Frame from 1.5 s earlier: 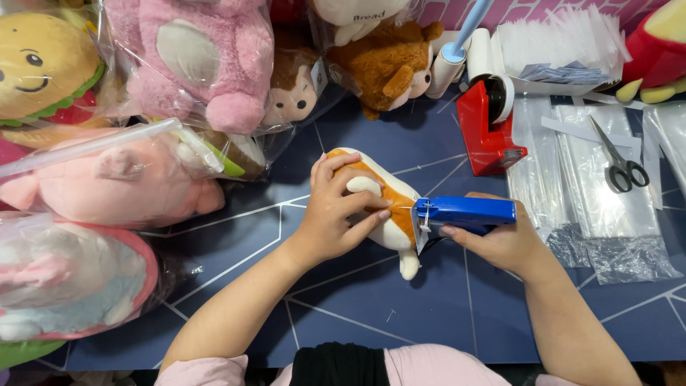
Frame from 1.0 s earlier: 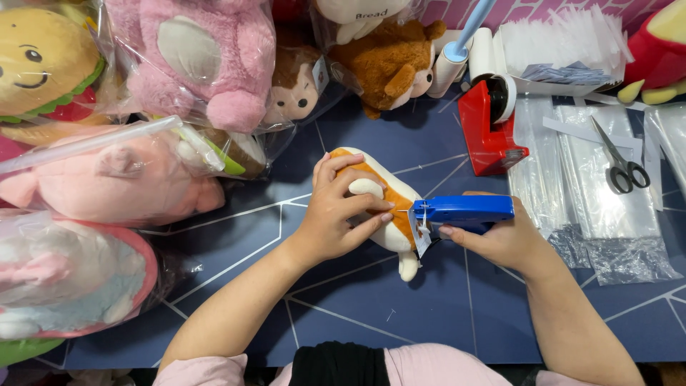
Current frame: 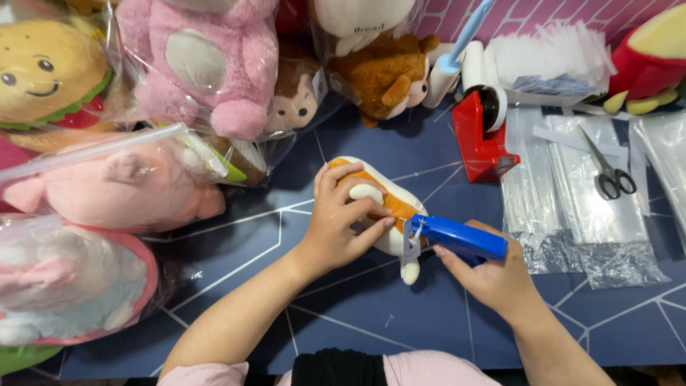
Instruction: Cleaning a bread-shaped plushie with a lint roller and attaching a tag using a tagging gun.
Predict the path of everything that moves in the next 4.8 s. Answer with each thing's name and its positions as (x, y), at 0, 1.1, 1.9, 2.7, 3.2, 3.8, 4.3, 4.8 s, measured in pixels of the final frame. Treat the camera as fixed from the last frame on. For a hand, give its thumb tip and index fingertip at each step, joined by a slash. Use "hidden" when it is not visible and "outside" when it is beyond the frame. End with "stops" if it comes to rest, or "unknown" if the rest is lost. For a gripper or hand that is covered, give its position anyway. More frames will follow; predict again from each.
blue tagging gun: (459, 238) (443, 235) (455, 242) (462, 241) (465, 238) (459, 229) (459, 236) (469, 245)
small paper tag: (411, 242) (401, 233) (410, 236) (417, 235) (423, 235) (416, 224) (418, 231) (422, 241)
left hand: (392, 218)/(384, 216) (389, 212)/(383, 210) (402, 217)/(390, 202) (406, 217)/(399, 214) (407, 214)/(403, 213) (406, 205)/(403, 206) (394, 207)/(394, 207) (411, 220)/(409, 206)
right hand: (431, 251)/(449, 243) (413, 241)/(434, 237) (427, 239)/(433, 241) (428, 241)/(443, 240) (434, 240)/(444, 245) (430, 233)/(436, 244) (430, 243)/(438, 243) (440, 251)/(447, 239)

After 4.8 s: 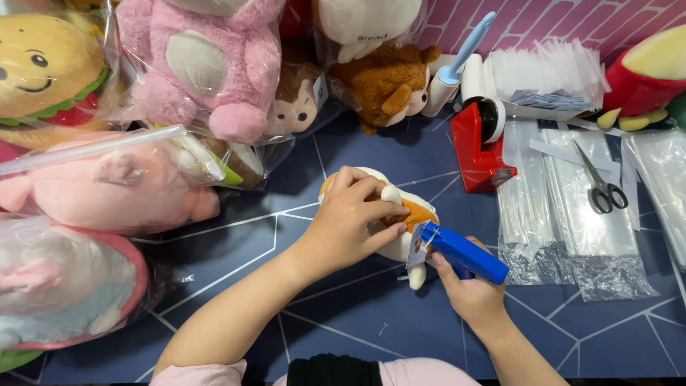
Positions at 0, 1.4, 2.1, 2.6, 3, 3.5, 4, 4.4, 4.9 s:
blue tagging gun: (463, 252) (461, 256) (461, 256) (461, 256) (456, 262) (457, 254) (445, 240) (442, 255) (464, 240)
small paper tag: (417, 247) (417, 262) (416, 264) (415, 265) (410, 266) (411, 253) (404, 246) (395, 264) (422, 243)
left hand: (407, 226)/(406, 212) (402, 230)/(397, 229) (404, 231)/(400, 232) (406, 239)/(404, 225) (404, 238)/(404, 218) (408, 235)/(368, 155) (397, 231)/(374, 157) (386, 232)/(349, 168) (356, 204)/(324, 158)
right hand: (435, 257)/(442, 246) (432, 260)/(443, 253) (431, 260)/(441, 256) (430, 262)/(443, 247) (426, 267)/(428, 261) (430, 251)/(432, 260) (415, 247)/(421, 247) (409, 256)/(421, 264) (431, 229)/(443, 252)

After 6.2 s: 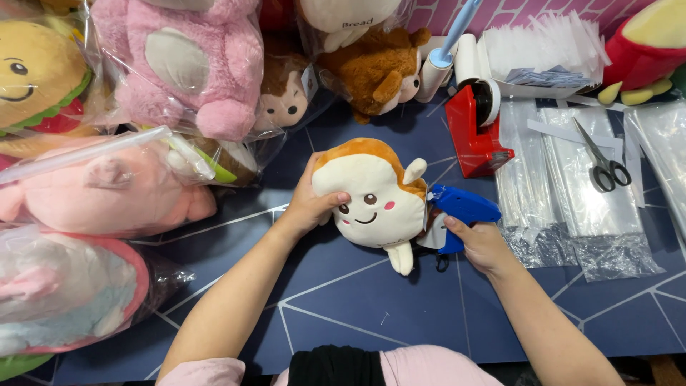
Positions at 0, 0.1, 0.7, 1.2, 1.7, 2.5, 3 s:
bread-shaped plushie: (372, 196) (373, 199) (355, 187) (350, 192) (355, 193) (366, 144) (369, 132)
blue tagging gun: (462, 209) (463, 213) (483, 217) (439, 178) (420, 147) (427, 154) (430, 168)
left hand: (353, 195)/(342, 155) (354, 196)/(343, 157) (330, 189)/(324, 151) (321, 190)/(319, 147) (320, 192)/(317, 146) (323, 156)/(331, 91) (337, 203)/(341, 179)
right hand: (451, 219)/(446, 211) (451, 221)/(445, 213) (463, 220)/(452, 221) (431, 210)/(446, 159) (432, 170)/(451, 133) (402, 171)/(418, 137) (463, 204)/(464, 189)

